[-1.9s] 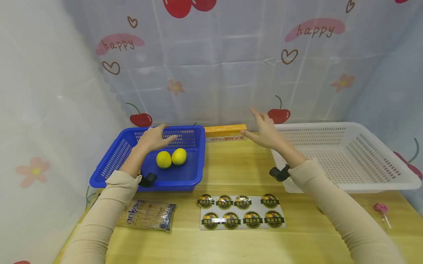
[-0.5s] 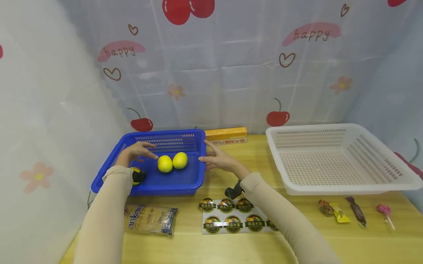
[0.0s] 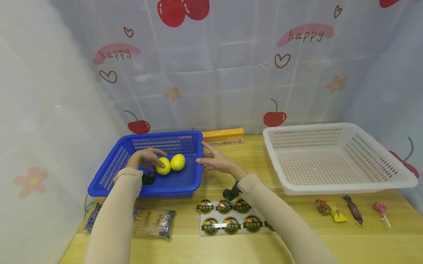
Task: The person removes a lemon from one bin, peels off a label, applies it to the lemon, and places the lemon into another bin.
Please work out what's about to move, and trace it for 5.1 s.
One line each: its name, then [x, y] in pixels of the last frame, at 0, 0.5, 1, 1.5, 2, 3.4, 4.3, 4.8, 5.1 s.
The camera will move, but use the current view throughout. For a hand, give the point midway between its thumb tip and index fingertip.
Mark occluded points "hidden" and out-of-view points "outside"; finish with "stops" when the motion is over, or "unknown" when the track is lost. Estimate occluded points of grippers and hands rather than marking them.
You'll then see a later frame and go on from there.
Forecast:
yellow lemon: [163, 166] [161, 167] [159, 155] [168, 147] [188, 148] [237, 168] [235, 167] [234, 165] [233, 164]
left hand: [168, 161] [167, 165] [163, 154] [173, 146] [193, 146] [242, 168] [239, 168] [236, 164] [235, 163]
right hand: [202, 150] [202, 150] [202, 151] [202, 151] [218, 152] [256, 188] [256, 190] stops

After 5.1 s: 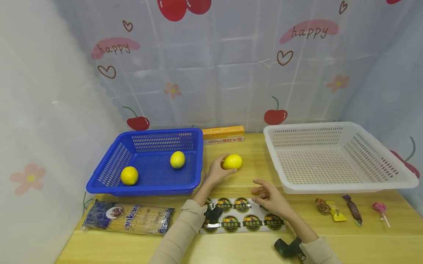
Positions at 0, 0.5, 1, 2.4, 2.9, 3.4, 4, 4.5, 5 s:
round black and gold label: [242, 205] [242, 205] [242, 205] [240, 198] [238, 189] [229, 161] [225, 159] stops
left hand: [235, 162] [235, 160] [240, 181] [238, 194] [236, 185] [226, 160] [221, 158] [221, 158] [223, 156]
right hand: [255, 190] [254, 190] [256, 190] [258, 200] [256, 193] [251, 160] [239, 149] [233, 154] [237, 152]

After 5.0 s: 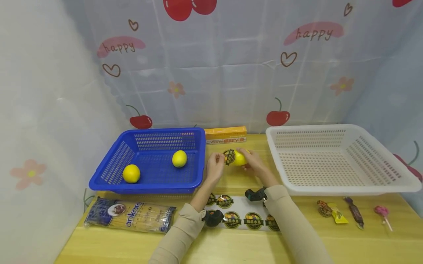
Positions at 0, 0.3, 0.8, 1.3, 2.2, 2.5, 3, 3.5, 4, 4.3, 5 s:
yellow lemon: [238, 158] [240, 156] [240, 156] [240, 157] [237, 156] [237, 155] [236, 157] [237, 154] [254, 147] [275, 135] [295, 125]
round black and gold label: [229, 157] [231, 154] [236, 154] [240, 156] [237, 157] [236, 156] [235, 156] [239, 153] [256, 145] [277, 133] [296, 123]
left hand: [225, 156] [227, 153] [233, 150] [238, 154] [235, 153] [232, 151] [230, 156] [228, 153] [225, 152] [241, 152] [275, 155]
right hand: [239, 152] [245, 148] [245, 149] [243, 149] [239, 149] [237, 149] [239, 149] [245, 148] [262, 139] [284, 126] [303, 116]

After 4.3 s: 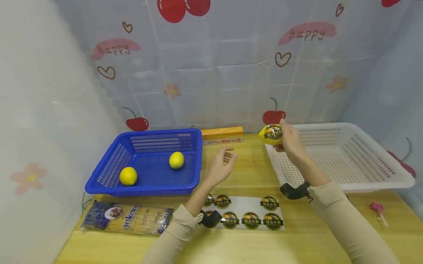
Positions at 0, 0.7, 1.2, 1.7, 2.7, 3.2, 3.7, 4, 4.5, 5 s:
yellow lemon: [271, 134] [290, 124] [284, 139] [280, 148] stops
round black and gold label: [273, 133] [292, 122] [284, 136] [278, 145] [282, 148] stops
left hand: [238, 152] [271, 155] [275, 157] [275, 157] [241, 146] [191, 130] [173, 131] [171, 136] [180, 149] [183, 156]
right hand: [279, 125] [298, 115] [286, 134] [281, 143] [284, 133] [249, 124] [215, 133] [201, 138] [199, 142] [199, 143]

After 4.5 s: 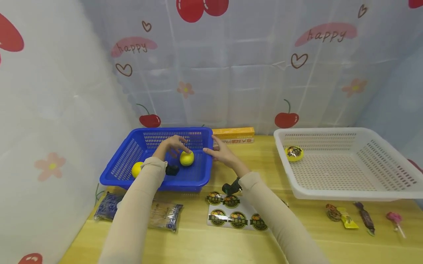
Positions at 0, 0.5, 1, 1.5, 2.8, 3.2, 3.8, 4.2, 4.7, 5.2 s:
yellow lemon: [187, 158] [186, 156] [192, 142] [218, 147] [248, 176] stops
round black and gold label: [231, 201] [231, 201] [231, 201] [231, 201] [231, 201] [231, 201] [231, 201] [230, 207] [237, 206] [237, 207]
white sheet of labels: [249, 212] [249, 212] [249, 212] [249, 212] [249, 212] [251, 213] [250, 211] [253, 209] [258, 206] [259, 205]
left hand: [191, 147] [194, 154] [198, 140] [224, 148] [250, 177] [248, 173] [244, 187] [236, 196] [241, 191] [244, 200]
right hand: [210, 142] [210, 142] [220, 144] [248, 159] [260, 200] [261, 201] [261, 202] [262, 200] [253, 193] [254, 191]

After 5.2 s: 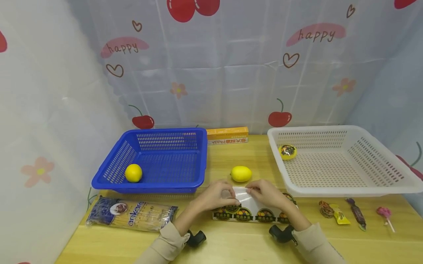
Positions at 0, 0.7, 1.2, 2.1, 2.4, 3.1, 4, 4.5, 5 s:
yellow lemon: [241, 174] [241, 174] [241, 174] [241, 174] [242, 174] [243, 167] [243, 157] [242, 155] [240, 152]
round black and gold label: [232, 208] [231, 199] [230, 199] [239, 170] [240, 170] [242, 165] [243, 155] [243, 152] [240, 151]
left hand: [238, 200] [234, 195] [232, 196] [238, 168] [239, 167] [239, 162] [242, 149] [240, 144] [235, 150]
right hand: [248, 190] [244, 193] [238, 215] [258, 163] [251, 162] [248, 161] [248, 149] [248, 146] [243, 142]

